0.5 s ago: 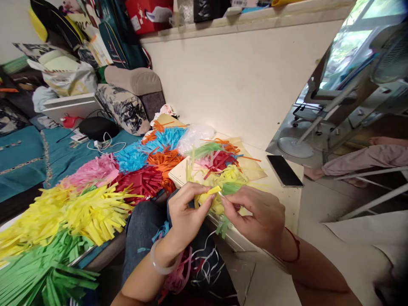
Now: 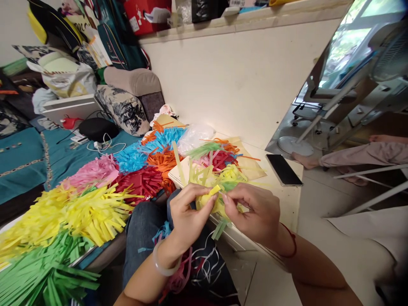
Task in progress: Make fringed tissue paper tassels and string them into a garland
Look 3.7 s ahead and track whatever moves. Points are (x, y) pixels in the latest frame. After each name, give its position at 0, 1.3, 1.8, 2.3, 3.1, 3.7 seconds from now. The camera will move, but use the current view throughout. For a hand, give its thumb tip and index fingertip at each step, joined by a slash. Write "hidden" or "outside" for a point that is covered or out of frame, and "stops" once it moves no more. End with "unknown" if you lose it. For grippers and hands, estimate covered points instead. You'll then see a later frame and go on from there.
yellow tissue tassel: (208, 194) (185, 202) (170, 245) stops
green tissue tassel: (204, 150) (204, 150) (204, 150) (210, 160) (234, 203) (236, 205)
white string: (222, 193) (228, 202) (221, 244) (258, 197) (233, 191) (238, 192)
left hand: (214, 196)/(212, 194) (189, 209)/(195, 204) unknown
right hand: (224, 195)/(230, 206) (247, 189)/(241, 196) (383, 220)/(369, 225) (289, 169)/(290, 174) (241, 191)/(244, 195) (242, 193)/(249, 199)

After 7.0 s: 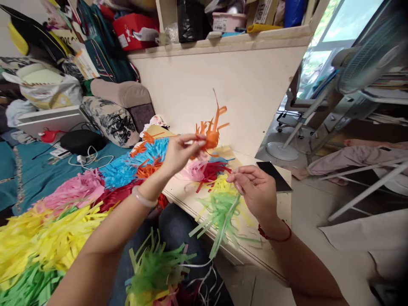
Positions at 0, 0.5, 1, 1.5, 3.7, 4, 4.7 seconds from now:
orange tissue tassel: (209, 136) (211, 208) (211, 227) (218, 239) (157, 239) stops
blue tissue tassel: (218, 162) (218, 162) (218, 162) (218, 162) (226, 163) (222, 166) (230, 231)
white string: (224, 223) (220, 200) (222, 204) (225, 214) (276, 250) (267, 217) (222, 251)
left hand: (207, 141)/(206, 140) (217, 201)/(222, 197) (217, 208)/(220, 190) (223, 224)/(220, 205) (225, 162)/(225, 162) (230, 148)/(228, 148) (214, 207)/(215, 204)
right hand: (234, 172)/(234, 173) (226, 202)/(224, 204) (230, 210)/(227, 213) (233, 216)/(232, 224) outside/(391, 209) (310, 190)/(312, 188) (224, 204)/(223, 208)

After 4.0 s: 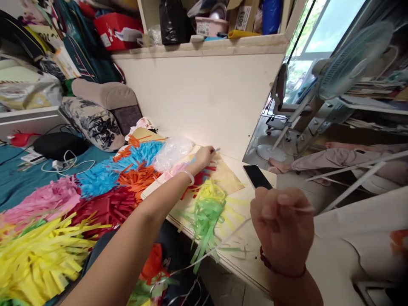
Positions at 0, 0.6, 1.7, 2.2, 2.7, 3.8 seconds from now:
blue tissue tassel: (208, 170) hidden hidden hidden (125, 301) (125, 301)
red tissue tassel: (199, 179) (199, 179) (199, 179) (199, 179) (205, 174) (161, 268)
white string: (233, 232) (188, 271) (182, 240) (193, 259) (208, 286) (196, 232)
left hand: (216, 151)/(215, 151) (188, 217)/(190, 214) (185, 235)/(193, 228) unknown
right hand: (277, 200)/(277, 199) (196, 215)/(194, 220) (188, 234)/(187, 238) unknown

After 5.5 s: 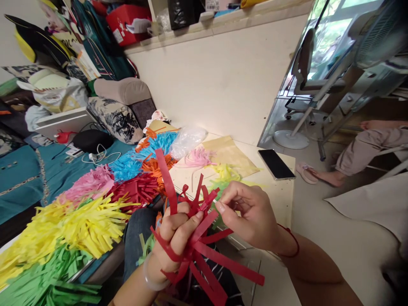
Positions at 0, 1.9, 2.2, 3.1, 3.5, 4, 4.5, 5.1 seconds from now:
red tissue tassel: hidden (196, 220) (185, 219) (196, 262) (193, 258) (192, 261) (193, 266) (190, 263)
white string: (215, 202) (206, 240) (240, 247) (209, 215) (208, 217) (209, 218) stops
right hand: (218, 204)/(228, 214) (223, 198)/(224, 203) (296, 189)/(285, 195) (213, 218)/(206, 195) (210, 220)/(200, 190) (211, 224)/(201, 192) (211, 227)/(197, 195) (213, 223)/(197, 195)

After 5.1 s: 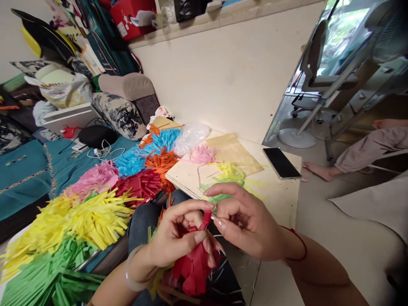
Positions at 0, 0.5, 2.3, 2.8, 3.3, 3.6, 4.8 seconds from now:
red tissue tassel: (194, 259) (196, 258) (171, 240) stops
pink tissue tassel: (201, 154) (201, 154) (201, 154) (211, 157) (195, 139) (204, 173) (218, 234)
white string: (214, 218) (214, 218) hidden hidden (239, 224) (216, 237) (215, 217)
left hand: (207, 233)/(214, 207) (210, 232)/(219, 206) (220, 158)/(228, 155) (211, 158)/(216, 155) (199, 141)/(199, 142) (198, 166)/(196, 167) (206, 228)/(209, 189)

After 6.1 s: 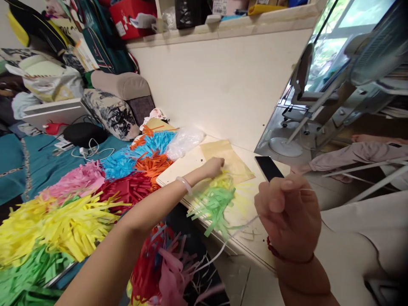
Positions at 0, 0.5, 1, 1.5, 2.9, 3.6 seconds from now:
yellow tissue tassel: (221, 180) (201, 183) (209, 221) (202, 207) (196, 239) (199, 252)
white string: (229, 239) (211, 245) (207, 261) (212, 207) (205, 211) (201, 215)
left hand: (221, 172)/(223, 166) (188, 176)/(188, 169) (200, 205)/(200, 205) (198, 210)/(198, 210) (200, 226)/(200, 198) (204, 237)/(208, 208)
right hand: (287, 186)/(285, 190) (213, 188)/(215, 190) (217, 205)/(223, 214) (213, 211)/(223, 220) (211, 214)/(209, 227) (206, 220)/(209, 231)

